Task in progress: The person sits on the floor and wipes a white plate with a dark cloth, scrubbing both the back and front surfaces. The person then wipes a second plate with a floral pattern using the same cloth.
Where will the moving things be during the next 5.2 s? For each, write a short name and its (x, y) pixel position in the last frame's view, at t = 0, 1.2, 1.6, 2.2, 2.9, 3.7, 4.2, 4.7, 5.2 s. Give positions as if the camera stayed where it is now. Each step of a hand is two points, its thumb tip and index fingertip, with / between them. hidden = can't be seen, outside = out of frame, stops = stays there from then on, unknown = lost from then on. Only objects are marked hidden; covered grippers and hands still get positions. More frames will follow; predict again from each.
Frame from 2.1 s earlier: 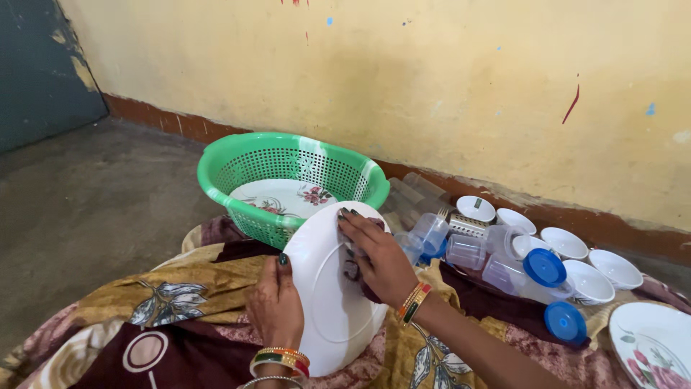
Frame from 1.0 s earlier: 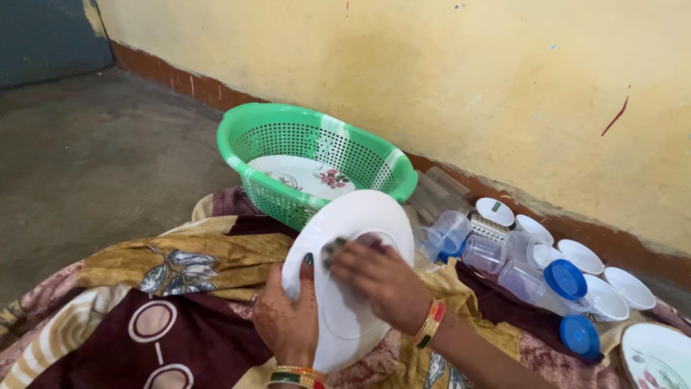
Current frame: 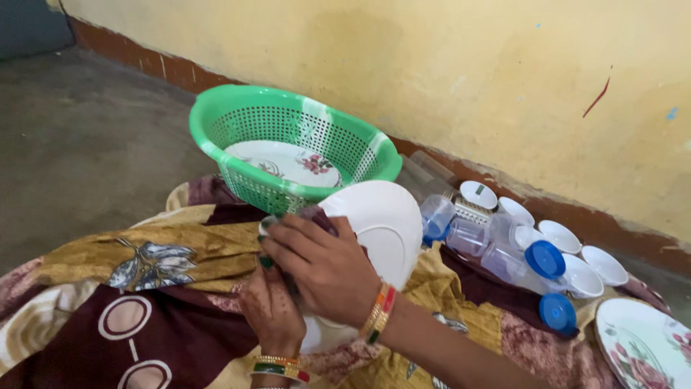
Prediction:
white plate: (352, 263) (349, 254) (335, 258) stops
dark maroon cloth: (307, 232) (346, 209) (318, 219) (322, 206) (318, 220) (335, 201) (354, 200) (362, 214) (339, 214)
left hand: (269, 255)/(287, 256) (289, 249)/(283, 253) (276, 253)/(276, 264) (277, 248)/(278, 260) (277, 249)/(280, 260) (273, 246)/(281, 261) (287, 241)/(283, 254) (279, 240)/(283, 258) (280, 241)/(282, 262)
right hand: (290, 265)/(270, 240) (332, 228)/(319, 197) (304, 259)/(301, 217) (326, 230)/(315, 203) (312, 260)/(293, 237) (328, 236)/(311, 208) (349, 225)/(337, 187) (361, 223)/(356, 184) (332, 249)/(312, 226)

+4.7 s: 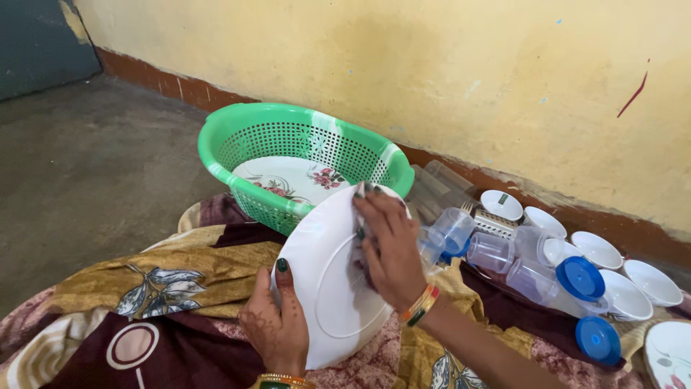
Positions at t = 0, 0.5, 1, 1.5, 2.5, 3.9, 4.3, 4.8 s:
dark maroon cloth: (369, 232) (345, 233) (364, 240) (348, 266) (329, 234) (351, 231) (341, 234) (335, 241)
left hand: (282, 262)/(287, 280) (282, 263)/(286, 285) (294, 262)/(289, 287) (289, 260)/(289, 274) (275, 266)/(295, 285) (295, 273)/(281, 263) (286, 265)/(279, 276) (285, 265)/(275, 279)
right hand: (369, 242)/(362, 200) (338, 270)/(316, 246) (364, 263)/(346, 231) (340, 312)/(313, 287) (328, 279)/(304, 245) (337, 236)/(327, 200) (326, 241)/(323, 215) (328, 281)/(309, 242)

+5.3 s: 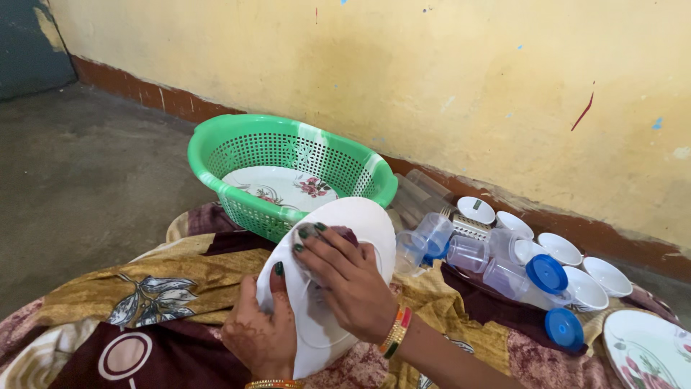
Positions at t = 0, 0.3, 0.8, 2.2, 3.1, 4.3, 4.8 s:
dark maroon cloth: (327, 246) (340, 235) (352, 248) (348, 245) (338, 261) (324, 241) (377, 255)
right hand: (325, 285)/(299, 248) (341, 264)/(321, 226) (357, 260)/(345, 216) (348, 271)/(324, 240) (341, 295)/(308, 277) (320, 280)/(285, 246) (374, 221)/(366, 188)

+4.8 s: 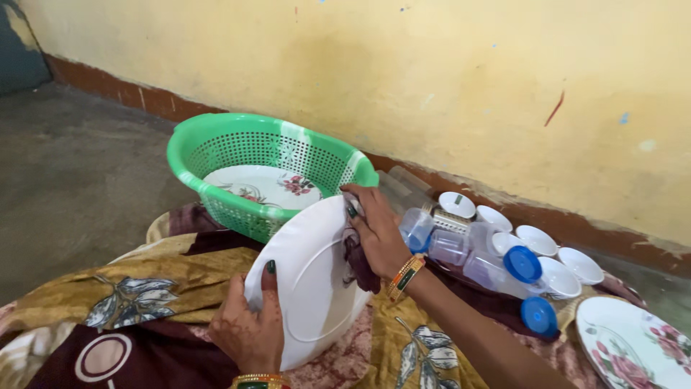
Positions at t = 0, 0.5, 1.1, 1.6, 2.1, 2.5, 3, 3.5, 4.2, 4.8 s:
white plate: (312, 283) (329, 282) (318, 300) (324, 301) (319, 299) (317, 303) (311, 299) (306, 295) (305, 295) (307, 305)
dark maroon cloth: (357, 251) (373, 256) (364, 268) (338, 261) (333, 253) (338, 259) (350, 256) (349, 267) (321, 272) (333, 258)
left hand: (271, 267)/(255, 281) (271, 262)/(247, 262) (324, 236)/(312, 236) (318, 234)/(305, 237) (309, 232)/(299, 222) (301, 232)/(291, 237) (312, 233)/(284, 240) (300, 229)/(277, 232) (300, 232)/(277, 230) (305, 237)/(288, 240)
right hand: (353, 219)/(344, 186) (370, 230)/(366, 192) (367, 255)/(361, 212) (341, 246)/(338, 216) (334, 269)/(330, 232) (341, 242)/(333, 212) (355, 242)/(351, 207) (353, 247)/(355, 212) (312, 306)/(299, 270) (330, 287)/(320, 242)

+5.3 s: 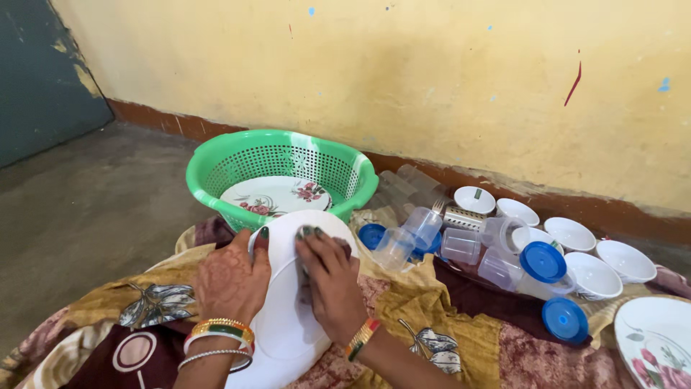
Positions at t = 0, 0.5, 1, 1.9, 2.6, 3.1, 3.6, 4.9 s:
dark maroon cloth: (320, 257) (322, 261) (301, 258) (325, 275) (309, 272) (330, 284) (294, 242) (310, 236)
right hand: (315, 281)/(300, 242) (330, 266)/(319, 229) (307, 281)/(281, 259) (330, 268)/(321, 239) (305, 298)/(283, 277) (337, 280)/(328, 247) (274, 266)/(268, 225) (307, 248)/(293, 213)

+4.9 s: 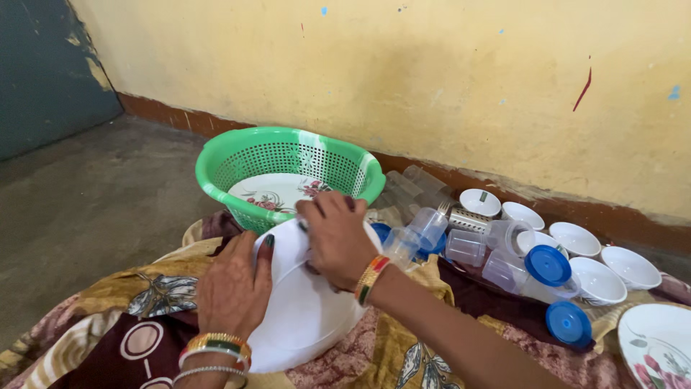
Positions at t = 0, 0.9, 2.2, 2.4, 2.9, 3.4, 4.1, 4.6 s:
dark maroon cloth: (318, 232) (300, 239) (320, 250) (326, 247) (306, 255) (295, 252) (325, 253) (297, 263)
left hand: (267, 243)/(257, 245) (265, 235)/(262, 231) (256, 241)/(250, 245) (260, 243)/(253, 244) (255, 235)/(252, 240) (255, 238)/(251, 245) stops
right hand: (315, 244)/(302, 208) (291, 264)/(288, 213) (328, 269)/(304, 231) (335, 246)/(318, 212) (316, 280)/(294, 242) (305, 290)/(274, 252) (334, 264)/(315, 229) (301, 310)/(275, 276)

